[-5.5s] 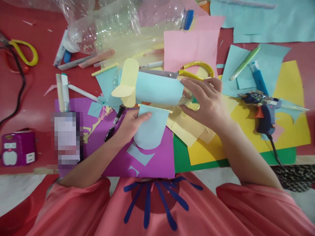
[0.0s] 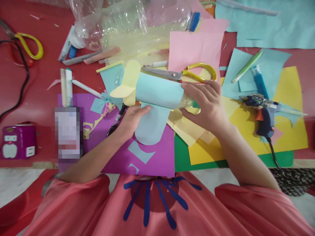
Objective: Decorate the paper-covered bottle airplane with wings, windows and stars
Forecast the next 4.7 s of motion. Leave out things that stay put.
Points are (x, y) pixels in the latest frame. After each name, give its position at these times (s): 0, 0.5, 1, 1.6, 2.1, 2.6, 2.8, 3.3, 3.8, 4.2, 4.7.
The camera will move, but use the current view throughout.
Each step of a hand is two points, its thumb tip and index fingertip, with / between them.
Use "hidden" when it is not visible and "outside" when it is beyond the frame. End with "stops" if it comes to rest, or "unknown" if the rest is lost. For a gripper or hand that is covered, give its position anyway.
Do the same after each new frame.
bottle airplane body wrapped in blue paper: (158, 91) (172, 66) (175, 66) (156, 106) (158, 95) (160, 87) (143, 89) (148, 93) (152, 89) (148, 80) (149, 80)
rounded light blue paper wing: (152, 124) (150, 97) (156, 102) (161, 135) (161, 135) (161, 135) (161, 135) (153, 135) (153, 131) (153, 117) (148, 105)
rounded light blue paper wing: (111, 80) (111, 80) (111, 80) (117, 79) (110, 70) (127, 79) (160, 103) (176, 96) (163, 104) (166, 99) (162, 133)
left hand: (154, 104)/(143, 118) (123, 87)/(142, 94) (143, 100)/(141, 105) (120, 82)/(109, 63) (95, 73)/(94, 74) (113, 91)/(118, 87) (154, 123)/(163, 106) (159, 122)/(164, 120) (155, 116)/(159, 113) (149, 108)/(155, 103) (166, 128)/(158, 133)
right hand: (182, 105)/(177, 87) (181, 102)/(190, 78) (189, 96)/(194, 71) (180, 111)/(172, 96) (180, 106)/(176, 87) (177, 105)/(176, 87) (178, 136)/(173, 128) (188, 107)/(191, 108) (176, 115)/(177, 122) (173, 116)/(179, 117) (163, 129)/(166, 117)

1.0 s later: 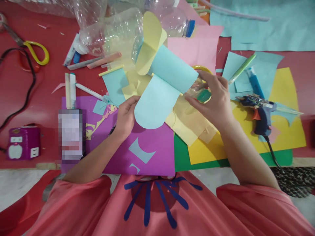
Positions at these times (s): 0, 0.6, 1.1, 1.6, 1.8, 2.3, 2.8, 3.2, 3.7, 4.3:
bottle airplane body wrapped in blue paper: (173, 69) (156, 107) (158, 97) (159, 89) (143, 91) (148, 95) (152, 91) (148, 82) stops
rounded light blue paper wing: (156, 103) (161, 135) (161, 135) (161, 135) (161, 135) (153, 135) (153, 132) (153, 118) (148, 106) (148, 106)
rounded light blue paper wing: (116, 85) (118, 82) (112, 74) (128, 82) (159, 104) (174, 97) (162, 105) (165, 100) (161, 132) (159, 133)
left hand: (143, 101)/(141, 107) (121, 85)/(111, 67) (98, 77)/(97, 78) (115, 93)/(120, 90) (154, 123)/(162, 106) (159, 122)/(163, 120) (155, 117)/(158, 114) (149, 109)/(154, 104) (165, 128)/(158, 133) (164, 117)/(164, 122)
right hand: (187, 98)/(191, 74) (179, 111)/(171, 97) (179, 107)/(175, 89) (176, 106)/(175, 89) (177, 135)/(173, 127) (186, 107)/(189, 109) (175, 115)/(176, 122) (172, 116)/(178, 117) (163, 129)/(166, 117) (165, 121)/(165, 116)

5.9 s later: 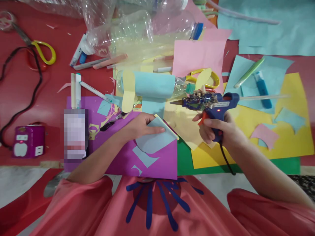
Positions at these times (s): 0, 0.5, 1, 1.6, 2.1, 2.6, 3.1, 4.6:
rounded light blue paper wing: (156, 137) (155, 132) (155, 133) (156, 133) (156, 133) (156, 133) (156, 131) (153, 121)
dark blue hot glue gun: (214, 108) (206, 110) (202, 113) (201, 114) (201, 114) (202, 114) stops
left hand: (168, 132)/(158, 131) (163, 121)/(149, 126) (163, 122)/(147, 125) (164, 123)/(148, 126) (164, 123)/(147, 125) (163, 122)/(149, 126) (162, 120)/(150, 126) (156, 109)/(140, 117)
right hand: (198, 122)/(196, 122) (187, 122)/(192, 124) (184, 125)/(193, 128) (183, 127)/(193, 128) (183, 127)/(193, 129) (184, 127)/(193, 127) (185, 126)/(194, 127) (185, 124)/(196, 129)

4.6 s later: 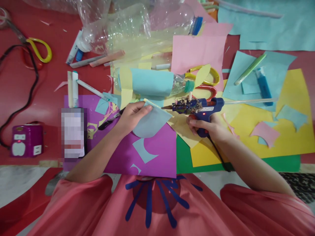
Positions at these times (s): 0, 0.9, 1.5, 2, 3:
rounded light blue paper wing: (151, 120) (149, 114) (146, 112) stops
left hand: (154, 107)/(138, 115) (151, 100)/(139, 111) (146, 97)/(130, 110) unknown

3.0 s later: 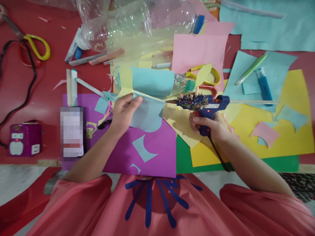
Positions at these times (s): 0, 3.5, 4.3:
rounded light blue paper wing: (146, 111) (174, 113) (261, 63)
dark blue hot glue gun: (207, 107) (275, 113) (275, 113)
left hand: (144, 96)/(127, 111) (160, 111)/(160, 124) (128, 96)/(106, 80)
right hand: (188, 120)/(196, 124) (166, 132)/(158, 126) (254, 82)/(256, 96)

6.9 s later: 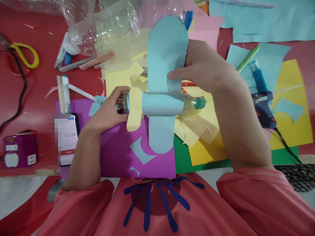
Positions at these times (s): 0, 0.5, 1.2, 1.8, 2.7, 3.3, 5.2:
right hand: (166, 78)/(165, 61) (167, 77)/(168, 63) (167, 79)/(168, 65) (165, 80)/(169, 70) (164, 90)/(170, 82) (165, 91)/(170, 82) (157, 91)/(158, 78)

